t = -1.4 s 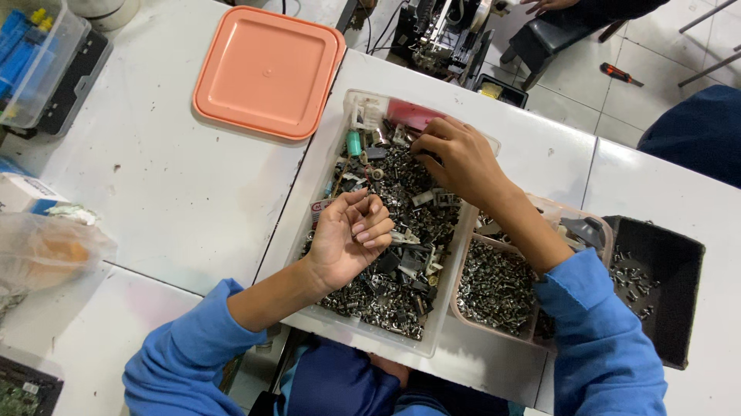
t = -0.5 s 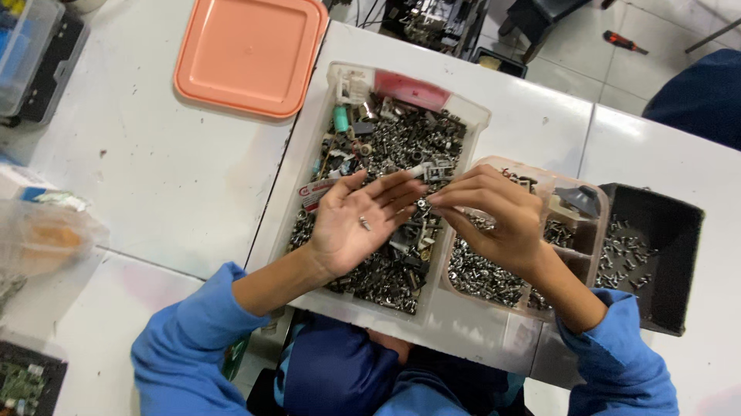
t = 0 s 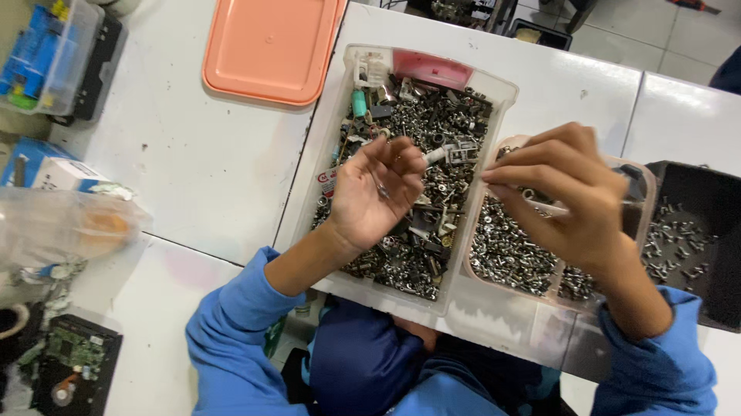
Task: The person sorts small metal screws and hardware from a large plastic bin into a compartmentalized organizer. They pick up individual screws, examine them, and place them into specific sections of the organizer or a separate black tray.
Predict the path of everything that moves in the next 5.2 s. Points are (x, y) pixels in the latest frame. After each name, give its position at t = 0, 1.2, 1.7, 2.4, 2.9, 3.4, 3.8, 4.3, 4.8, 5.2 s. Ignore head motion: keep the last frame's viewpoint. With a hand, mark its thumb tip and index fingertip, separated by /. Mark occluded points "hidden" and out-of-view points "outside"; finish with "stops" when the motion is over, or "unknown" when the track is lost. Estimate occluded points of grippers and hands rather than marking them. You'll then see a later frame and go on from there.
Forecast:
left hand: (383, 139)/(406, 142) (443, 152)/(428, 179) (436, 160)/(422, 186) (416, 147)/(410, 165) (416, 145)/(410, 163) (417, 148)/(412, 167) (438, 118)/(444, 137) (475, 174)/(478, 193) (476, 174)/(472, 195) (478, 143)/(476, 167)
right hand: (486, 184)/(488, 180) (550, 253)/(565, 257) (598, 288)/(597, 291) (570, 300)/(582, 304) (558, 303)/(572, 309) (539, 330)/(569, 331) (554, 290)/(573, 293) (549, 246)/(557, 240) (560, 241)/(564, 247) (551, 247)/(557, 244)

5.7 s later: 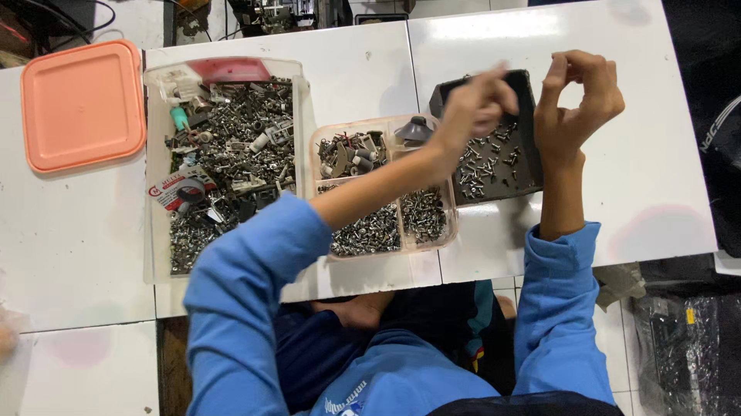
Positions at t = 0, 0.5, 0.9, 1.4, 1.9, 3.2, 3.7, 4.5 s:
left hand: (503, 67)/(514, 111) (441, 147)/(442, 154) (377, 201)/(373, 198) (332, 193)/(327, 191) (332, 201)/(332, 194) (319, 201)/(324, 186) (321, 202)/(322, 191) (319, 202)/(321, 191)
right hand: (563, 62)/(557, 66) (533, 71)/(528, 83) (457, 125)/(452, 133) (372, 201)/(373, 196) (374, 205)/(372, 200) (339, 213)/(337, 203) (341, 216)/(337, 209) (332, 208)/(330, 200)

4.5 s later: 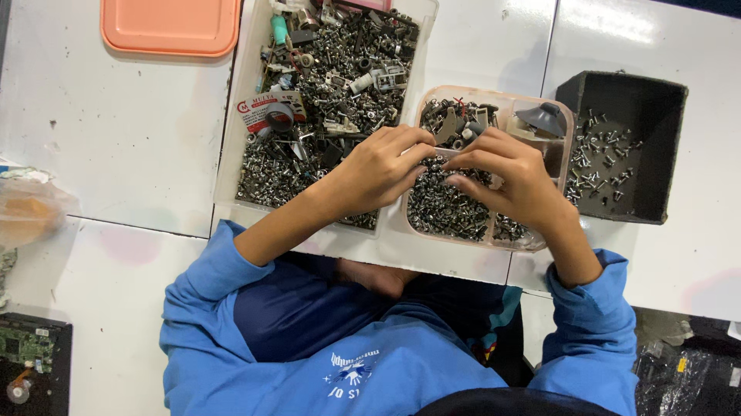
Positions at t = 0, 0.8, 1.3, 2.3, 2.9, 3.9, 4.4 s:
right hand: (446, 179)/(445, 169) (441, 219)/(437, 163) (448, 205)/(449, 203) (420, 261)/(435, 170) (429, 249)/(432, 177) (416, 227)/(428, 196) (422, 219)/(431, 198)

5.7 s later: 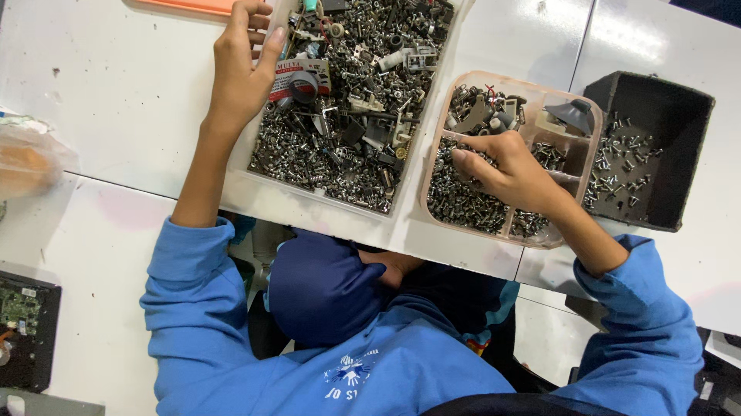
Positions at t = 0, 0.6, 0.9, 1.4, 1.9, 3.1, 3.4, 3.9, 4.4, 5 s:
small bunch of silver screws: hidden hidden hidden hidden hidden (353, 112) (351, 126) (343, 125) (322, 124) (303, 123)
left hand: (280, 30)/(272, 16) (275, 29)/(269, 17) (274, 29)/(270, 20) (275, 30)/(270, 20) (274, 29)/(269, 12) (349, 109)/(360, 104) (352, 127)/(358, 123) (339, 126)/(352, 124) (313, 85)/(351, 64) (304, 104)/(338, 60)
right hand: (455, 150)/(475, 177) (311, 155)/(302, 124) (304, 110)/(312, 124) (320, 134)/(308, 137) (386, 106)/(369, 103) (363, 111)/(359, 80) (364, 130)/(379, 91) (375, 159)/(411, 98) (365, 141)/(359, 127) (367, 142)/(364, 122)

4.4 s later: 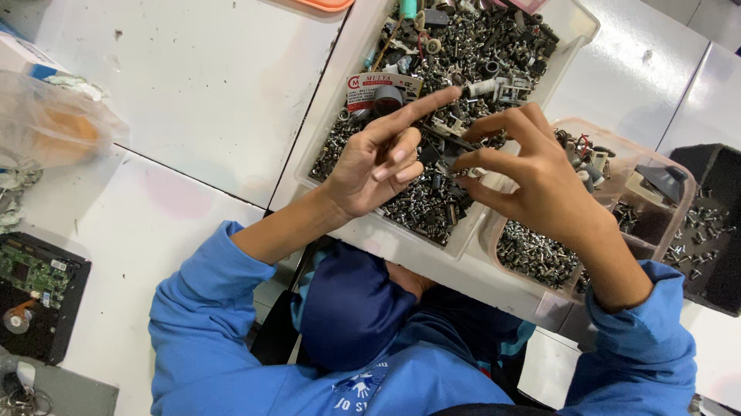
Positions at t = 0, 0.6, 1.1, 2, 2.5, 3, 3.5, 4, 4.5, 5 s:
small bunch of silver screws: (420, 158) (389, 147) (386, 148) (384, 153) (383, 154) (342, 103) stops
left hand: (413, 112)/(453, 92) (398, 129)/(441, 86) (399, 126)/(438, 95) (398, 115)/(438, 107) (398, 116)/(438, 108) (347, 60)/(381, 39) (350, 62)/(384, 46) stops
right hand: (455, 179)/(453, 165) (446, 175)/(450, 154) (446, 174)/(449, 168) (466, 182)/(467, 176) (481, 125)/(494, 116) (434, 168)/(439, 160) (428, 159)/(414, 152) (422, 159)/(421, 153) (418, 182)/(421, 170) (416, 166)/(421, 168)

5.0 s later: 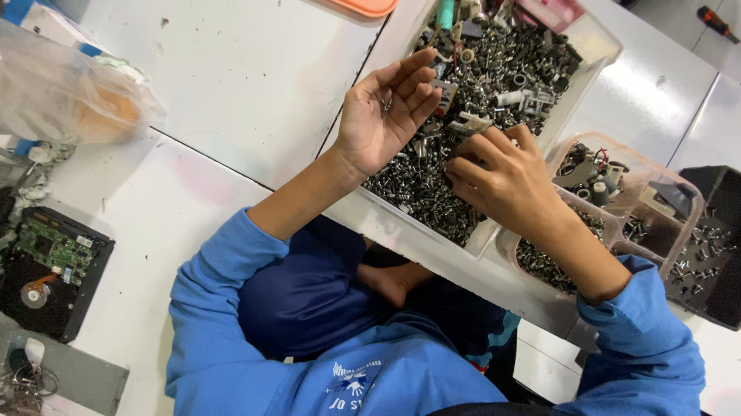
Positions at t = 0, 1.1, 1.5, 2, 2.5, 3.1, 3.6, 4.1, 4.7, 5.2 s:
small flat dark gray piece: hidden hidden hidden hidden hidden (421, 188) (466, 161) hidden hidden hidden
right hand: (448, 166)/(453, 168) (461, 160)/(457, 157) (498, 134)/(486, 128) (441, 187)/(430, 176) (426, 192)/(424, 188) (425, 198)/(421, 183) (474, 153)/(480, 157) (407, 176)/(416, 170) (412, 172)/(402, 169) (409, 172)/(413, 177)

